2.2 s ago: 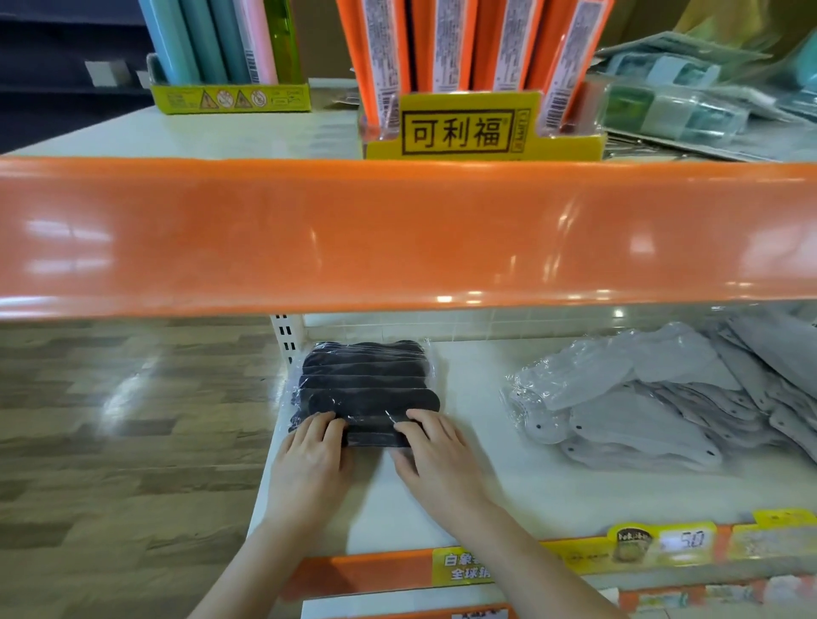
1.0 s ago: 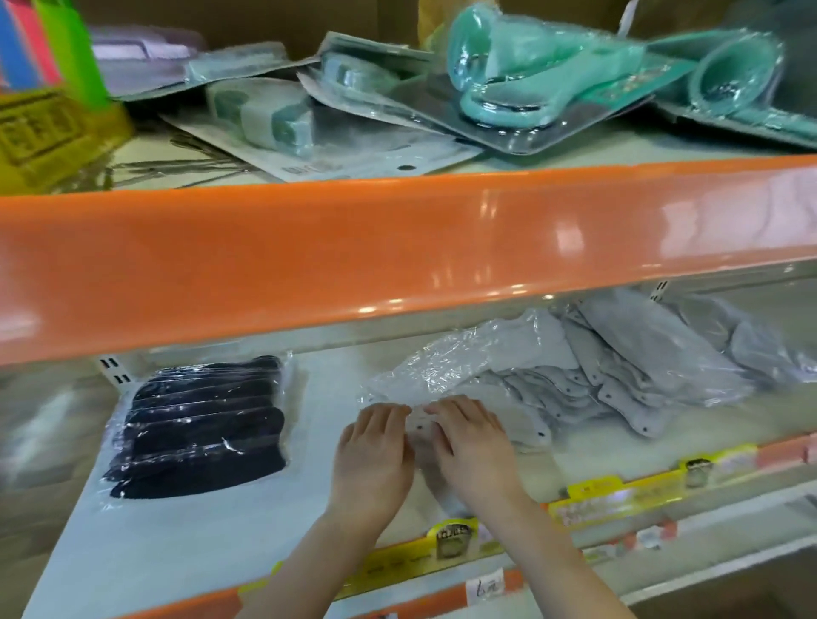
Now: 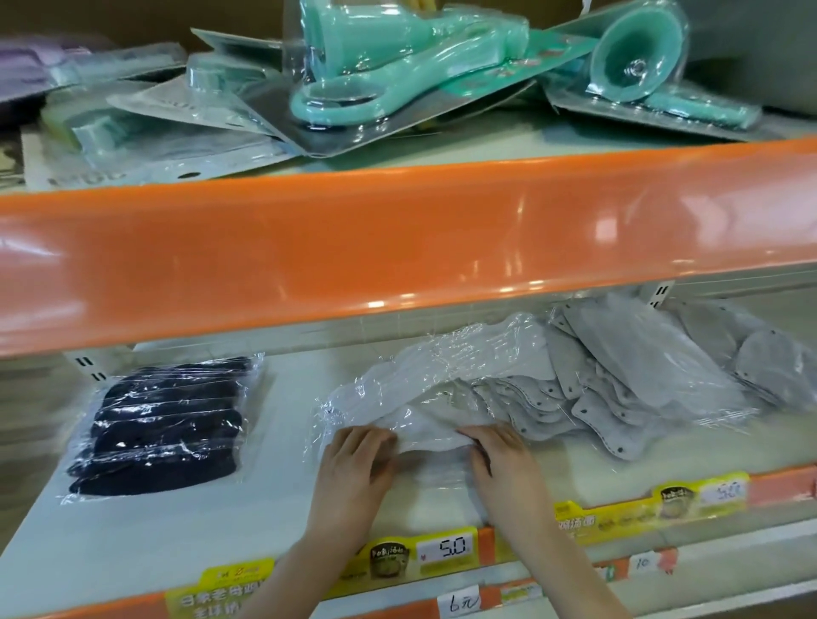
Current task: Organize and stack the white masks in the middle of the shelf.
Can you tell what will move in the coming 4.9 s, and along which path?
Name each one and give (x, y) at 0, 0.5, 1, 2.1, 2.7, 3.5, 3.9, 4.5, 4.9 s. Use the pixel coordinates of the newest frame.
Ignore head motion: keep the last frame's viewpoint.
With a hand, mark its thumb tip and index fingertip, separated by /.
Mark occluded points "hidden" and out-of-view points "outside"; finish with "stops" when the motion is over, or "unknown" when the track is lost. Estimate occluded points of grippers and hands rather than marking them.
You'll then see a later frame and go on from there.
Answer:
beige mask with black ear loops: (428, 428) (417, 422) (382, 385) (379, 382) (395, 379) (374, 383) (359, 379) stops
bunch of wrapped pale gray masks: (521, 406) (521, 406) (521, 406) (521, 406) (521, 406) (521, 406) (520, 400) (519, 366) (506, 380)
left hand: (393, 459)/(396, 441) (352, 407)/(361, 407) (326, 398)/(326, 391) (376, 430)/(382, 404) (348, 384)/(363, 400) (385, 396)/(397, 410) (510, 420)/(514, 404) (496, 411)/(489, 400) (510, 378)/(505, 391)
right hand: (473, 448)/(457, 432) (487, 428)/(480, 415) (483, 427)/(478, 393) (473, 426)/(461, 412) (480, 424)/(480, 423) (508, 440)/(508, 414) (524, 425)/(531, 381) (558, 370)/(562, 372) (523, 410)/(517, 404)

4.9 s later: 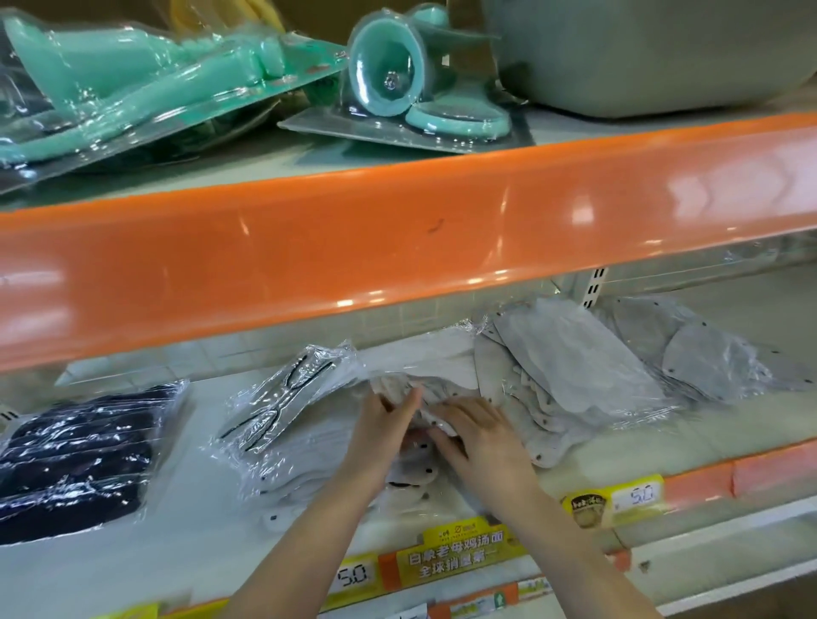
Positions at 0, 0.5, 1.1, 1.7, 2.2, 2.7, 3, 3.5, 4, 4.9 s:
wrapped black mask: hidden hidden (390, 430) (348, 413) (271, 444) (186, 456) (85, 471) (76, 507) (63, 506) (47, 517)
bunch of wrapped pale gray masks: (424, 393) (393, 428) (386, 412) (395, 418) (401, 423) stops
left hand: (420, 392)/(415, 406) (344, 427)/(338, 395) (390, 444)/(388, 421) (270, 393)/(280, 397) (186, 457)/(191, 432) (137, 483)/(157, 469) (7, 489)/(38, 476) outside/(28, 531) outside (144, 496)/(174, 482)
right hand: (430, 426)/(431, 419) (405, 452)/(422, 395) (405, 430)/(406, 434) (407, 400)/(400, 387) (316, 467)/(318, 440) (221, 441)/(212, 433) (151, 478)/(116, 463) (104, 560)/(98, 501) (95, 519)/(82, 511) (186, 481)/(189, 469)

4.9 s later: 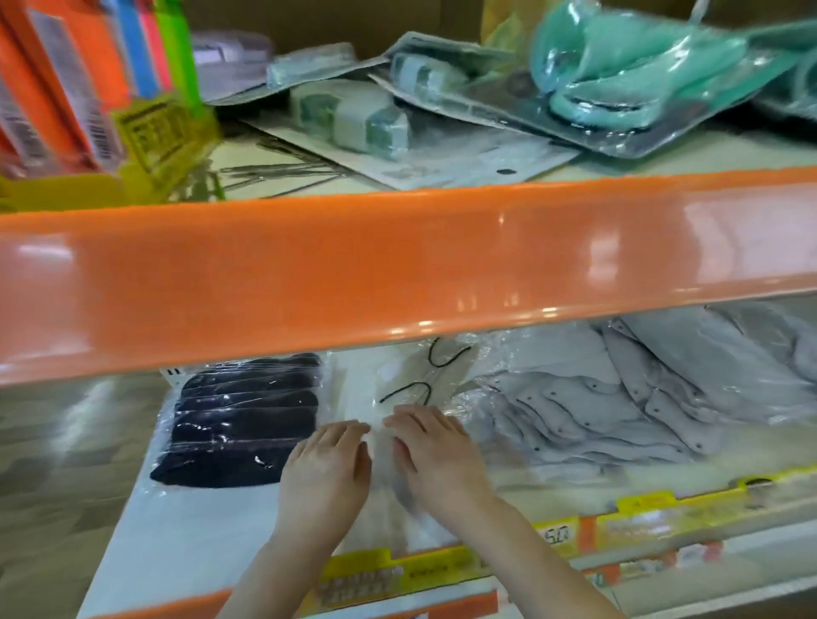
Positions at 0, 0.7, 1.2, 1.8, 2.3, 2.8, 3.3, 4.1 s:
wrapped black mask: hidden hidden hidden (598, 436) (576, 415) (541, 420) (466, 426) (258, 448)
left hand: (359, 450)/(369, 441) (561, 440)/(562, 427) (581, 441)/(572, 424) (580, 436)/(581, 428) (525, 408)/(536, 412) (461, 424)/(472, 411) (462, 469)/(431, 434) (212, 459)/(238, 430)
right hand: (397, 439)/(387, 430) (595, 433)/(585, 405) (595, 444)/(588, 420) (617, 428)/(611, 431) (623, 426)/(613, 421) (606, 397)/(617, 402) (525, 399)/(523, 388) (324, 475)/(295, 450)

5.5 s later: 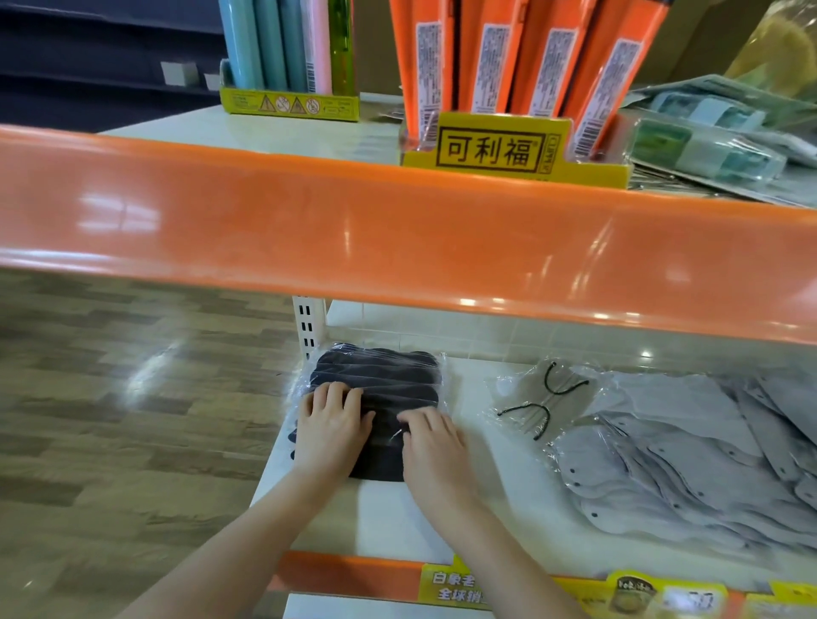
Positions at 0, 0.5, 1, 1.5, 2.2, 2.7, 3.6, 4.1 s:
left hand: (360, 420)/(350, 401) (365, 414)/(351, 414) (358, 409)/(351, 410) (368, 404)/(367, 397) (338, 392)/(331, 377) (341, 381)/(327, 362) (596, 463)/(591, 456) (692, 483)/(680, 470)
right hand: (400, 461)/(394, 432) (377, 384)/(374, 370) (386, 372)/(387, 370) (383, 427)/(393, 393) (379, 424)/(405, 379) (380, 413)/(407, 373) (619, 468)/(604, 454) (703, 511)/(702, 475)

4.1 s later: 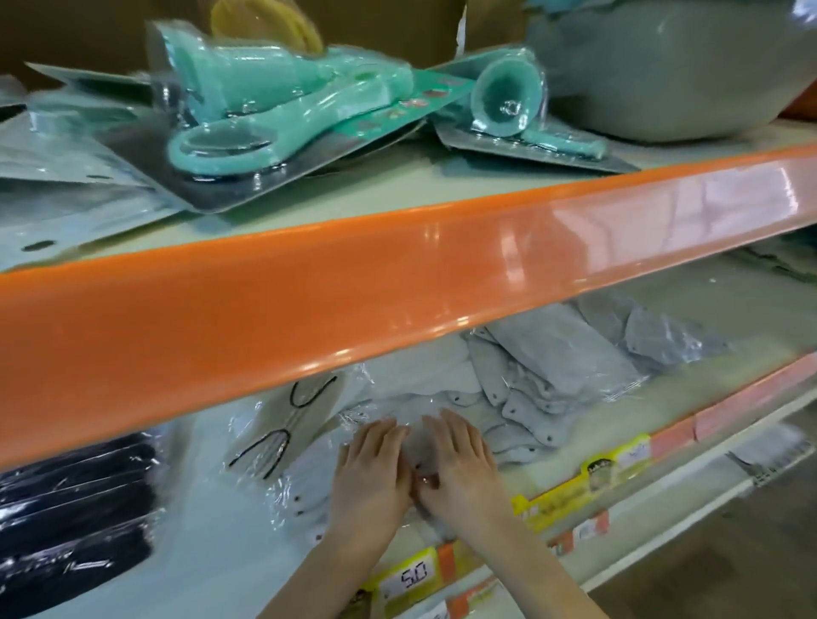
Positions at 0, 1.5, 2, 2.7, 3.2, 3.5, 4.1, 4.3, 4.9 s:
wrapped black mask: hidden (421, 452) (392, 434) (329, 432) (187, 479) (132, 512) (44, 570) (33, 576) (60, 564)
left hand: (400, 458)/(403, 443) (406, 444)/(403, 444) (316, 439)/(347, 428) (247, 450)/(246, 456) (87, 534)/(83, 536) (17, 571)/(38, 535) outside/(43, 594) outside/(23, 605) outside/(27, 610)
right hand: (417, 478)/(427, 436) (437, 454)/(433, 444) (463, 420)/(447, 418) (393, 388)/(382, 384) (281, 454)/(275, 415) (189, 559)/(164, 501) outside/(74, 588) (93, 618)/(56, 600) (102, 602)/(96, 580)

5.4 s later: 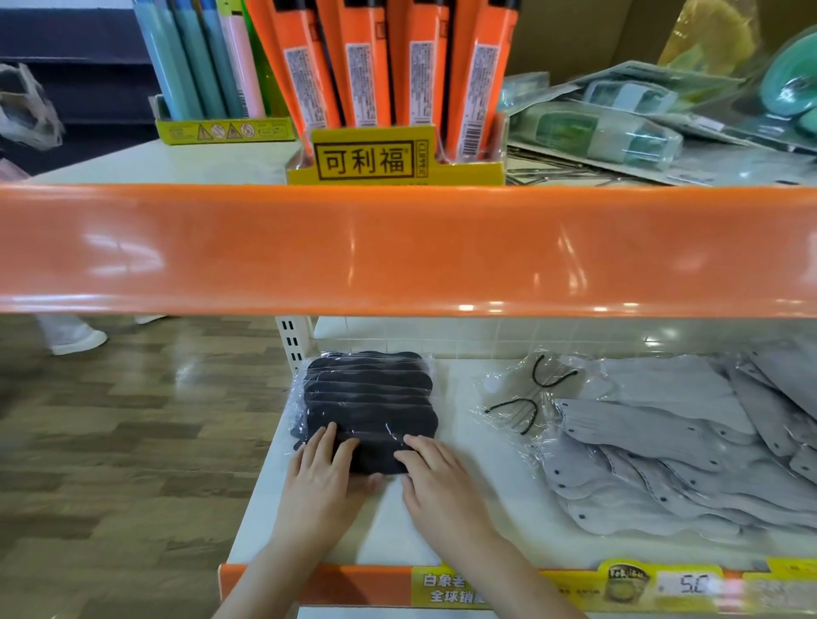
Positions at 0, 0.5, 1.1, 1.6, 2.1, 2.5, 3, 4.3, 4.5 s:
wrapped black mask: (369, 439) (390, 450) stops
wrapped black mask: hidden hidden hidden hidden (609, 447) (617, 415) (603, 416) (426, 422) (396, 428)
left hand: (373, 460)/(348, 464) (401, 442)/(400, 438) (588, 452)/(585, 438) (602, 463)/(587, 462) (581, 427)/(590, 432) (568, 391)/(585, 390) (522, 396)/(515, 375) (400, 442)/(398, 424) (358, 432)/(365, 424)
right hand: (404, 478)/(394, 467) (434, 465)/(419, 448) (621, 456)/(612, 432) (619, 464)/(627, 451) (617, 447)/(617, 443) (682, 437)/(663, 426) (682, 398)/(671, 377) (473, 423)/(463, 415) (434, 455)/(426, 434)

